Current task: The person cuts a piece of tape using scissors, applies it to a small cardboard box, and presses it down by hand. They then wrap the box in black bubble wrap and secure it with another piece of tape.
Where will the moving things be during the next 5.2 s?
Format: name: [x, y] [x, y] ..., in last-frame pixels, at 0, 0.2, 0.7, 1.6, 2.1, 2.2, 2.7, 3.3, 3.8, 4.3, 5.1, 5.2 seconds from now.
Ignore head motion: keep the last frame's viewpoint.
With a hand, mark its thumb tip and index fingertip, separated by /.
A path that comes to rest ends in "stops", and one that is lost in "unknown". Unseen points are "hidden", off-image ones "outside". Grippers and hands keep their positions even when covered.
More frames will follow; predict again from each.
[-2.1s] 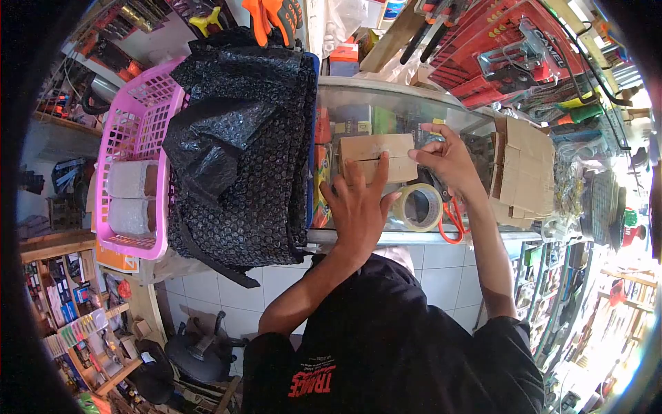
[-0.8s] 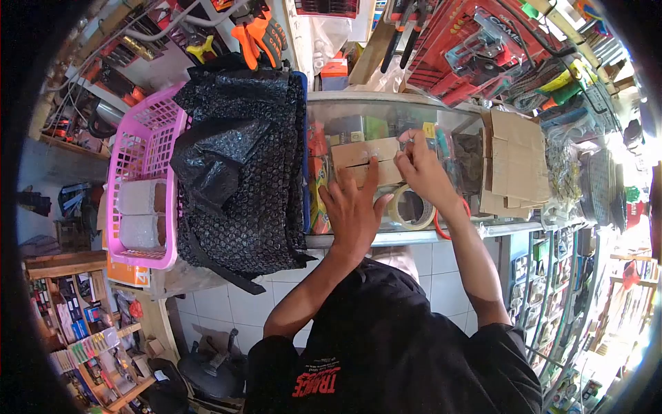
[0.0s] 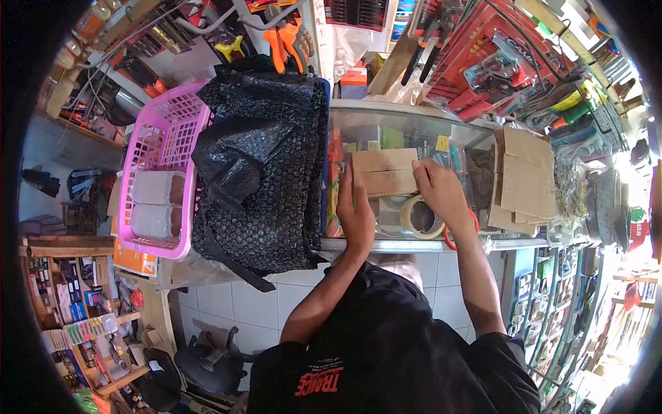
left hand: [362, 181]/[350, 165] [355, 167]/[354, 158] [358, 171]/[351, 156] [411, 192]/[420, 170] [413, 191]/[418, 166] [411, 191]/[417, 167] [410, 192]/[416, 163] [409, 196]/[416, 162] [373, 194]/[349, 164] [369, 195]/[349, 167] stops
right hand: [417, 165]/[425, 176] [417, 164]/[424, 175] [417, 164]/[422, 176] [417, 198]/[422, 176] [416, 200]/[423, 175] [415, 198]/[422, 176] [414, 196]/[422, 168] [410, 195]/[423, 168] [361, 201]/[365, 171] [348, 198]/[358, 165] [336, 206]/[356, 168] [336, 206]/[356, 167]

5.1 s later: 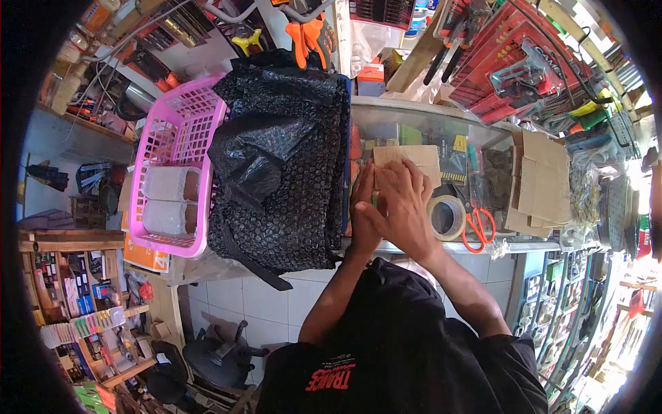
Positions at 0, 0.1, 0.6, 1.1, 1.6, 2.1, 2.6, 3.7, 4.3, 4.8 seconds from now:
small cardboard box: [407, 167] [407, 166] [407, 166] [407, 166] [408, 169] [419, 160] [449, 144] [457, 142] stops
roll of clear packing tape: [445, 217] [445, 217] [445, 217] [445, 217] [445, 217] [445, 217] [445, 217] [478, 218] [483, 224] [489, 229]
left hand: [386, 194]/[371, 167] [386, 193]/[371, 166] [385, 191]/[368, 164] [387, 191]/[368, 167] [396, 196]/[366, 164] [409, 188]/[384, 153] [392, 196]/[387, 169] [410, 261]/[410, 231] [416, 278]/[422, 245] [243, 236]/[218, 200]
right hand: [359, 206]/[379, 168] [359, 207]/[379, 167] [356, 213]/[381, 171] [361, 208]/[383, 173] [443, 193]/[455, 158] [436, 187]/[457, 140] [463, 170]/[469, 121] [497, 216]/[500, 202] [501, 228]/[506, 223] [492, 225]/[497, 215]

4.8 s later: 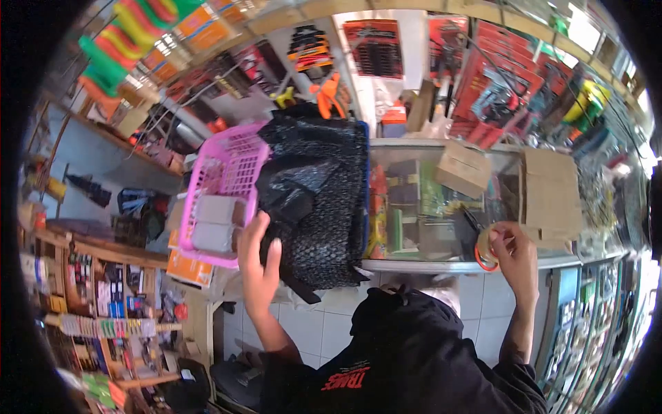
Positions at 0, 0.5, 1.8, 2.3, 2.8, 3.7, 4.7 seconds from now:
small cardboard box: [463, 170] [463, 170] [463, 170] [463, 170] [463, 170] [463, 170] [486, 194]
black bubble wrap sheet: [293, 189] [290, 179] [299, 257] [419, 242] [427, 238] [415, 214] [417, 207]
left hand: [281, 244]/[263, 216] [279, 202]/[273, 201] [183, 212]/[182, 206] [407, 160]/[408, 138] [444, 162]/[443, 135] [426, 183]/[417, 160] [431, 179]/[422, 156]
right hand: [492, 237]/[498, 228] [429, 260]/[431, 243] [406, 253]/[416, 257] [466, 278]/[463, 272] [449, 282]/[439, 286] [494, 242]/[503, 212] [497, 223]/[499, 188]

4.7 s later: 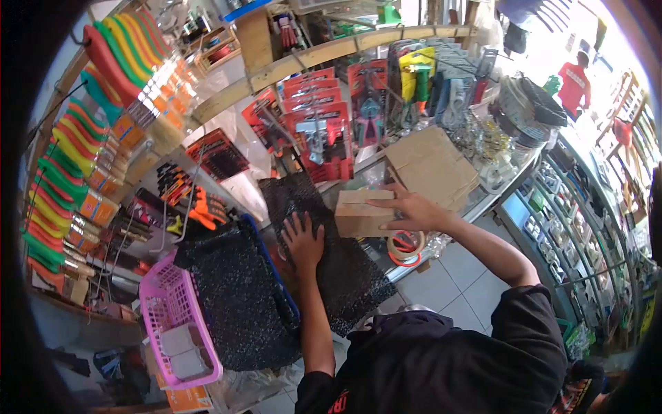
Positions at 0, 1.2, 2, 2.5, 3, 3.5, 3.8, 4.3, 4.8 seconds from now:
small cardboard box: [364, 213] [329, 267] [331, 265] [337, 266] [337, 268] [335, 246] [337, 224] [339, 227] [358, 251]
black bubble wrap sheet: [327, 254] [321, 245] [341, 287] [348, 284] [349, 288] [340, 279] [338, 277] [338, 276] [327, 277]
left hand: [322, 227]/[306, 213] [356, 318]/[349, 311] [357, 344]/[353, 333] [354, 336]/[362, 320] [353, 338]/[360, 322] [356, 339]/[360, 325] [354, 338]/[360, 324] [353, 335]/[360, 324] [349, 336]/[348, 327]
right hand: [386, 229]/[370, 202] [358, 271]/[330, 262] [360, 268]/[331, 260] [367, 272]/[340, 259] [369, 275]/[342, 258] [358, 246]/[338, 226] [355, 213]/[346, 216] [358, 206]/[345, 216] [381, 230]/[358, 234]

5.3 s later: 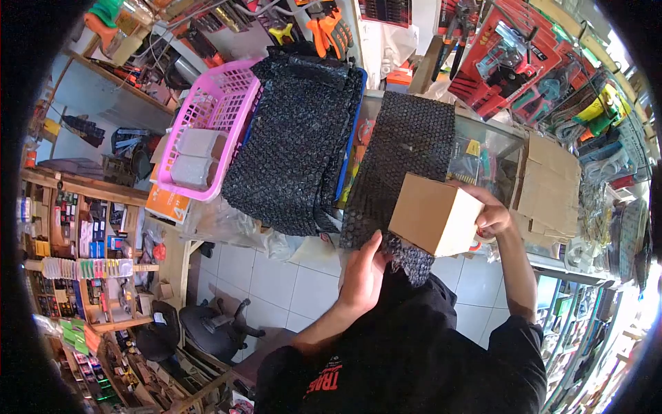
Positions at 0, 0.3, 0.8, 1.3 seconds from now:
left hand: [368, 232]/[391, 228] [377, 224]/[394, 234] [396, 233]/[402, 233] [402, 234]/[394, 241]
right hand: [482, 226]/[442, 190] [479, 236]/[444, 196] [469, 239]/[438, 205] [467, 234]/[436, 205]

